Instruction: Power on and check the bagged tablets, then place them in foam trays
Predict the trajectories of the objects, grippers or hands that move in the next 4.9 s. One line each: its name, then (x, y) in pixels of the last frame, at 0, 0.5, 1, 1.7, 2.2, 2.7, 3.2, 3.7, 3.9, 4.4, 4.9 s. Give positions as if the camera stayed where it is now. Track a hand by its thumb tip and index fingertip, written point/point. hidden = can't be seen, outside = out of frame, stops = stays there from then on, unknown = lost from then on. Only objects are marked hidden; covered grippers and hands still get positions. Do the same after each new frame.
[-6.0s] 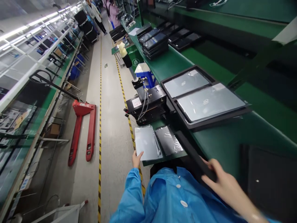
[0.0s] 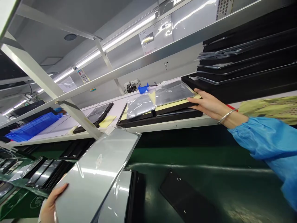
gray tablet in clear bag: (124, 121) (118, 126) (120, 123) (126, 123) (130, 111) (137, 104) (139, 106) (137, 107) (133, 107) stops
gray tablet in clear bag: (175, 113) (175, 113) (175, 113) (175, 113) (175, 113) (175, 113) (175, 113) (166, 116) (163, 118) (175, 119) (201, 123)
flat black pad with white marks: (188, 199) (188, 199) (194, 204) (204, 200) stops
right hand: (187, 99)/(193, 89) (190, 170)/(183, 159) (200, 205)/(203, 201) (198, 110)/(200, 108) (193, 103)/(197, 106) unknown

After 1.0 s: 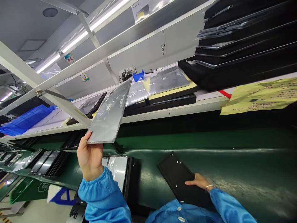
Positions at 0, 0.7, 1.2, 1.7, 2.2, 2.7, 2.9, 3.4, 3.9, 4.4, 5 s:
gray tablet in clear bag: (110, 113) (117, 112) (121, 100) (129, 93) (131, 95) (128, 95) (125, 96) (124, 94) stops
gray tablet in clear bag: (168, 101) (168, 101) (168, 101) (168, 101) (168, 101) (159, 104) (156, 106) (167, 106) (193, 110) (189, 104) hidden
black foam tray with yellow liner: (155, 92) (155, 92) (152, 88) (150, 93) (148, 97) stops
flat black pad with white marks: (182, 181) (190, 178) stops
left hand: (90, 132)/(89, 126) (99, 129)/(96, 124) (107, 113)/(104, 110) (115, 103)/(113, 107) (116, 104)/(113, 106) (116, 105)/(114, 108) (116, 106)/(112, 108) stops
right hand: (187, 181)/(190, 178) (191, 96)/(193, 95) (186, 89)/(190, 93) unknown

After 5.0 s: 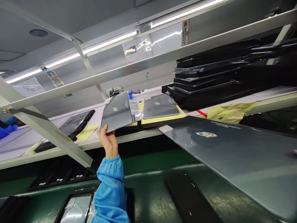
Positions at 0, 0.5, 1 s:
gray tablet in clear bag: (117, 113) (120, 114) (128, 113)
left hand: (108, 125)/(102, 128) (108, 126)/(106, 126) (112, 129)/(110, 127)

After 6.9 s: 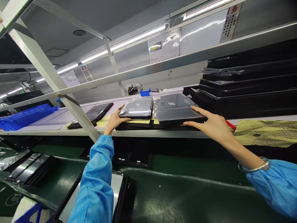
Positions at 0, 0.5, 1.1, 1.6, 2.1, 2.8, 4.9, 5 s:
gray tablet in clear bag: (177, 108) (180, 100) (174, 106) (177, 106) (170, 103) (167, 102) (175, 102) (175, 102)
black foam tray with yellow liner: (154, 123) (154, 123) (155, 122) (157, 124) (155, 120) (157, 118) stops
black foam tray with two tablets: (131, 154) (131, 154) (131, 154) (131, 154) (131, 154) (131, 154) (188, 215) (188, 219)
left hand: (131, 119)/(125, 106) (126, 117)/(125, 111) (127, 126)/(123, 116) (128, 123)/(126, 118) (127, 121)/(125, 117) (131, 113)/(128, 106) unknown
right hand: (184, 121)/(191, 107) (189, 107)/(196, 101) (185, 124)/(201, 106) (191, 104)/(187, 104) (183, 95)/(183, 95) (171, 113)/(170, 101) outside outside

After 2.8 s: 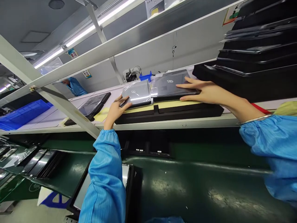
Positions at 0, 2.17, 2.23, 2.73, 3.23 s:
gray tablet in clear bag: (173, 85) (182, 84) stops
black foam tray with two tablets: (148, 145) (194, 195) (194, 199) (207, 212) (191, 199)
black foam tray with two tablets: hidden (124, 144) (124, 144) (127, 141) (148, 144)
right hand: (180, 99)/(178, 84) outside outside outside (222, 193)/(230, 202)

